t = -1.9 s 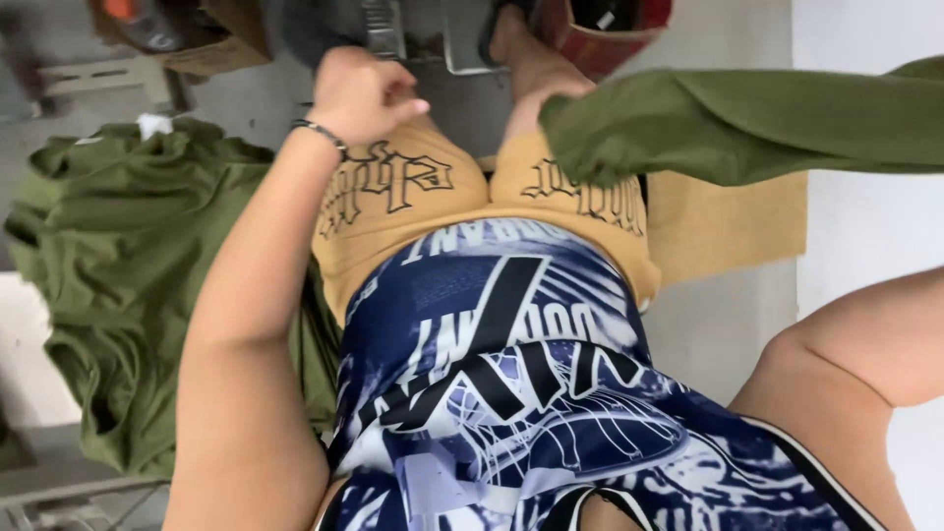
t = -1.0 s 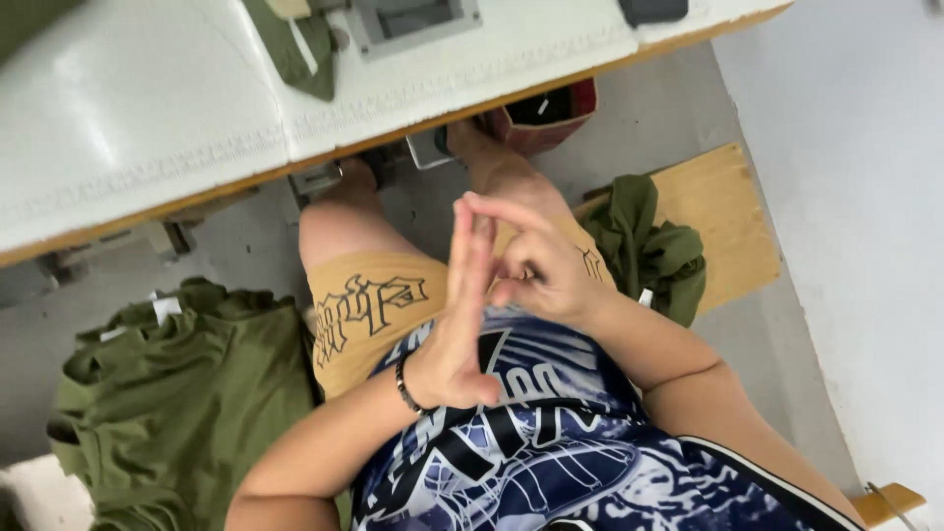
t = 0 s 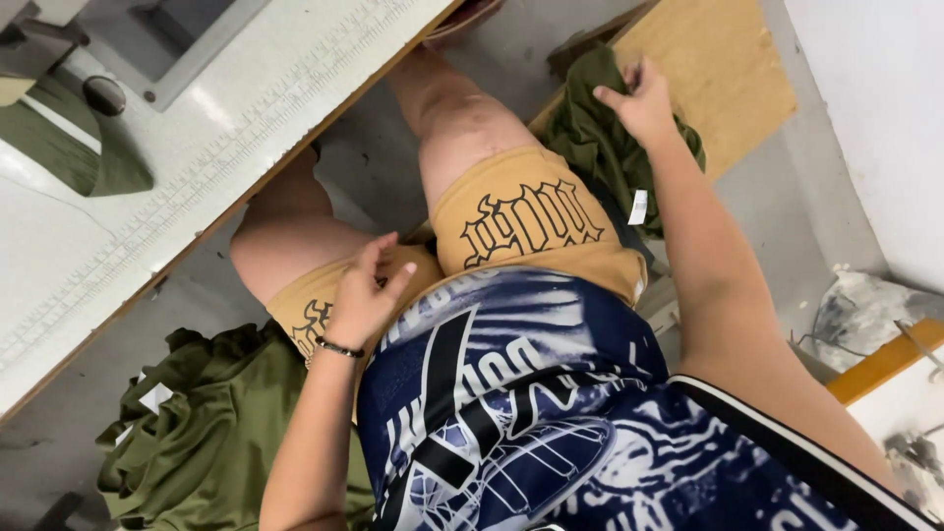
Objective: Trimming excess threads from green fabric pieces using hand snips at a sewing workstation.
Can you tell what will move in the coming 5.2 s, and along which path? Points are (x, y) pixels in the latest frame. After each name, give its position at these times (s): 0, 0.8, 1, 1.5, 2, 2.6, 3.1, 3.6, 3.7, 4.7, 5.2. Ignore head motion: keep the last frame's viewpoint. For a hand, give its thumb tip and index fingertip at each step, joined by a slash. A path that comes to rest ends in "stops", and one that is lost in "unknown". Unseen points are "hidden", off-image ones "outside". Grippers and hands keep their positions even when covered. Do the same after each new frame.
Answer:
olive green shirt: (612, 145) (500, 253) (407, 350) (343, 343) (292, 373) (256, 349) (240, 374) (248, 370) (239, 375) (223, 419) (228, 399)
black thread snips: (631, 78) (556, 99) (554, 154) (463, 225) (380, 211) (297, 216) (334, 240) (324, 210) (325, 219) (297, 302) (304, 281)
left hand: (411, 268)/(395, 236) (374, 409)/(368, 356) (346, 419)/(321, 359) (384, 270)/(368, 237) (250, 336)/(239, 322) (280, 313)/(256, 296) (159, 331)/(170, 298) (200, 316)/(207, 317) (147, 335)/(173, 317) (231, 480)/(206, 463) (205, 358)/(214, 348)
right hand: (598, 87)/(634, 83) (536, 132)/(556, 74) (524, 165)/(555, 161) (379, 253)/(449, 245) (369, 267)/(371, 230) (247, 240)/(279, 222) (299, 275)/(294, 261) (293, 254)/(271, 233) (288, 254)/(274, 237) (276, 359)/(268, 344) (279, 325)/(269, 305)

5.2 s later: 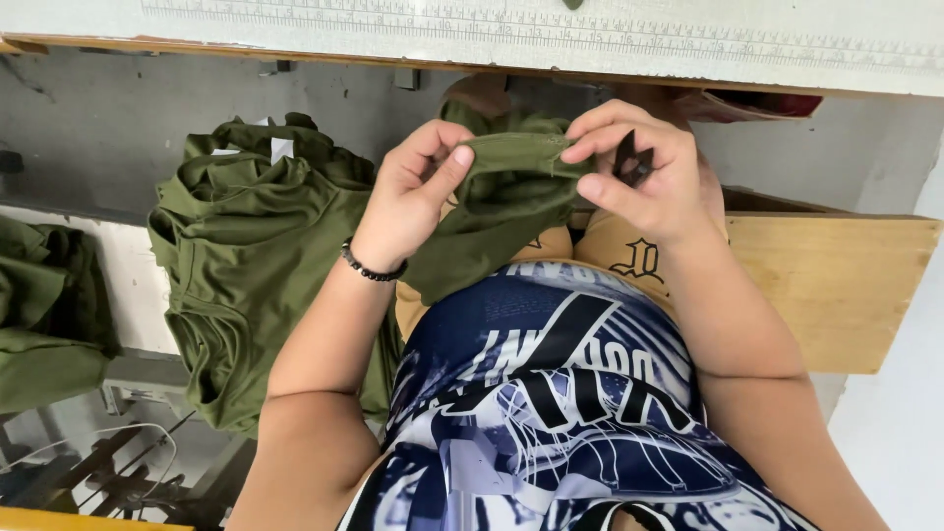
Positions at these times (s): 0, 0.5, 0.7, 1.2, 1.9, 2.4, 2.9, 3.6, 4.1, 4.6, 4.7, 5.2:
olive green shirt: (494, 192) (519, 193) (527, 191) (516, 186) (514, 180) (515, 165) (514, 166) (515, 168) (530, 192) (533, 187) (536, 190) (515, 173)
black thread snips: (633, 161) (703, 101) (599, 193) (586, 192) (588, 197) (566, 187) (563, 185) (563, 186) (666, 138) (616, 156) (629, 136) (601, 195)
left hand: (464, 149)/(478, 147) (508, 163)/(508, 157) (518, 162)/(521, 153) (528, 166)/(542, 161) (540, 176)/(543, 174) (548, 182)/(548, 180) (539, 174)/(545, 175) (541, 179)/(547, 177) (520, 179)/(528, 170) (554, 170)/(562, 161) (556, 172)/(556, 162) (558, 178)/(556, 163)
right hand: (571, 175)/(572, 155) (661, 82)/(684, 43) (605, 199)/(573, 185) (565, 190)/(555, 163) (563, 186)/(560, 180) (574, 181)/(562, 187) (579, 183)/(559, 180) (578, 184)/(558, 183) (625, 148)/(626, 104) (578, 165)/(580, 170) (613, 142)/(591, 116) (581, 192)/(569, 176)

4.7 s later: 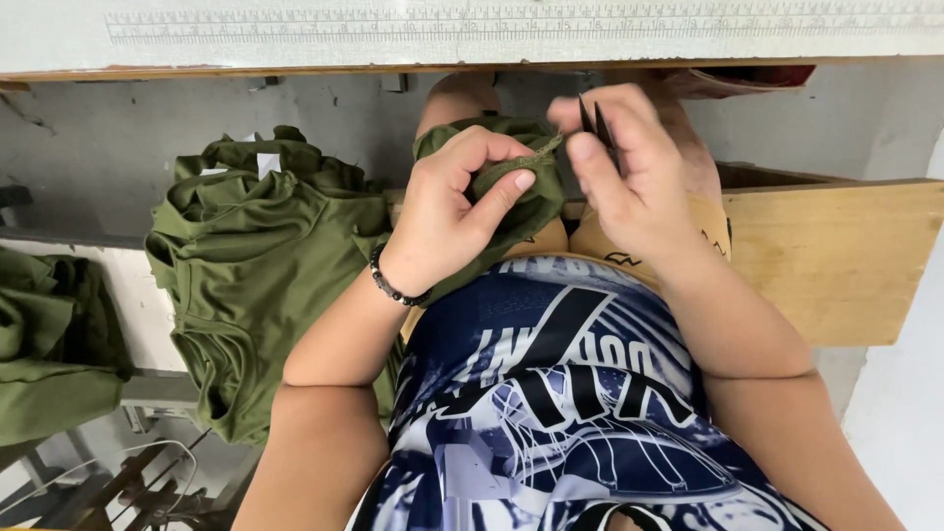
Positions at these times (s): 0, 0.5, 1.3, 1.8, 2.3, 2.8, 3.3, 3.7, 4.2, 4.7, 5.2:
olive green shirt: (509, 192) (486, 176) (493, 176) (497, 165) (500, 164) (488, 158) (492, 170) (487, 162) (483, 155) (484, 167) (485, 166)
black thread snips: (597, 130) (574, 192) (579, 189) (698, 136) (603, 172) (562, 202) (583, 184) (576, 167) (570, 174) (583, 157) (563, 188)
left hand: (527, 172)/(526, 162) (530, 178)/(527, 163) (531, 171)/(543, 165) (541, 187)/(534, 181) (547, 199)/(539, 183) (526, 192)/(521, 209) (523, 241)/(511, 240) (533, 215)/(539, 217) (527, 206)/(514, 209) (525, 229)/(509, 224) (527, 226)/(502, 195)
right hand: (581, 137)/(558, 113) (553, 191)/(540, 176) (558, 177)/(554, 187) (704, 113)/(663, 139) (565, 183)/(562, 182) (530, 195)/(528, 205) (549, 208)/(549, 224) (542, 191)/(548, 203) (532, 169)/(532, 185) (547, 186)/(553, 186) (511, 207)/(516, 203)

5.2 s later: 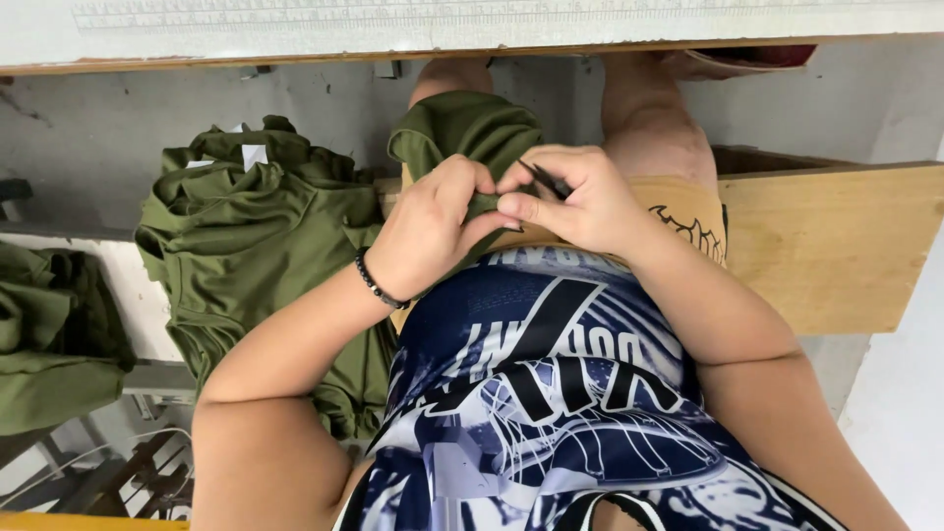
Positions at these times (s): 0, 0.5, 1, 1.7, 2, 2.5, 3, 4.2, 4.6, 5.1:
black thread snips: (547, 181) (555, 177) (557, 183) (553, 209) (551, 211) (555, 210) (604, 189) (572, 218) (571, 219) (561, 196)
left hand: (514, 220)/(488, 188) (469, 191)/(479, 203) (493, 201)/(499, 180) (500, 199)/(506, 184) (500, 200)/(508, 185) (505, 204)/(514, 189) (519, 203)/(522, 194) (521, 202)/(521, 197) (520, 208)/(522, 205) (524, 206)/(529, 202)
right hand: (495, 201)/(500, 197) (516, 178)/(520, 189) (574, 186)/(555, 181) (534, 202)/(520, 183) (533, 204)/(519, 185) (537, 201)/(523, 188) (601, 149)/(600, 192) (551, 215)/(531, 188) (544, 214)/(530, 195) (558, 202)/(557, 215)

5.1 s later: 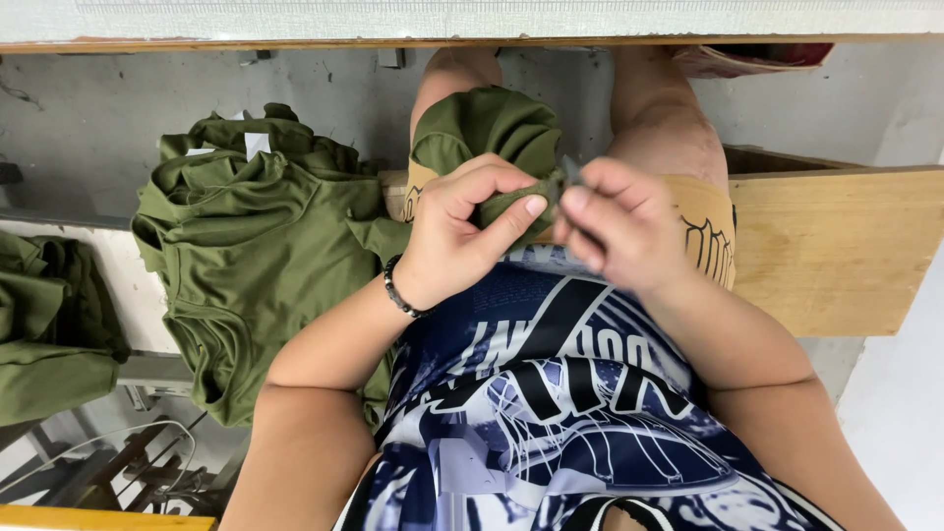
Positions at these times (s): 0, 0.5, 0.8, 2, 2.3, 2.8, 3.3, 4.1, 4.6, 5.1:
black thread snips: (575, 189) (593, 186) (592, 183) (725, 79) (569, 185) (684, 87) (579, 207) (577, 206) (580, 205) (566, 206)
left hand: (538, 198)/(543, 195) (535, 198)/(531, 191) (529, 203)/(538, 193) (505, 230)/(490, 172) (510, 206)/(502, 166) (532, 203)/(529, 192) (518, 185)/(529, 175) (519, 190)/(530, 177) (516, 187)/(530, 182) (533, 176)/(537, 179)
right hand: (572, 195)/(569, 209) (571, 212)/(564, 200) (560, 192)/(563, 185) (670, 99)/(664, 93) (518, 205)/(518, 191) (644, 79)/(614, 97) (556, 209)/(549, 181) (554, 212)/(547, 182) (550, 195)/(544, 194) (554, 186)/(549, 211)

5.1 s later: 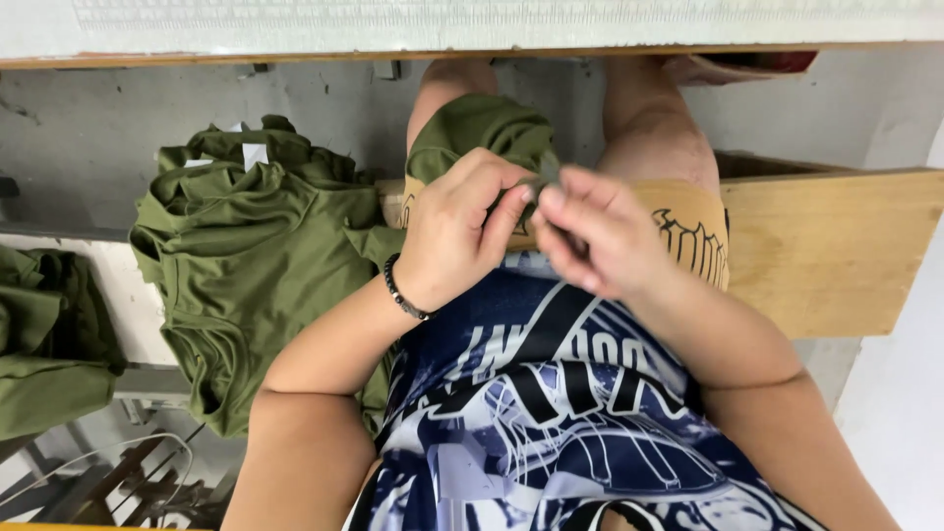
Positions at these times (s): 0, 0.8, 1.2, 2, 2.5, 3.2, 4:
olive green shirt: (479, 150) (474, 162) (468, 162) (466, 160) (473, 168) (481, 170) (481, 164)
black thread snips: (561, 214) (581, 198) (605, 188) (688, 87) (877, 24) (550, 196) (560, 208)
left hand: (527, 185)/(531, 188) (540, 200)/(527, 205) (517, 179)/(527, 177) (511, 215)/(521, 164) (466, 206)/(450, 174) (501, 185)/(507, 173) (511, 194)/(514, 182)
right hand: (548, 195)/(544, 219) (558, 181)/(554, 171) (571, 177)/(563, 182) (653, 132)/(649, 136) (810, 64)/(811, 100) (559, 194)/(531, 189) (549, 200)/(532, 184)

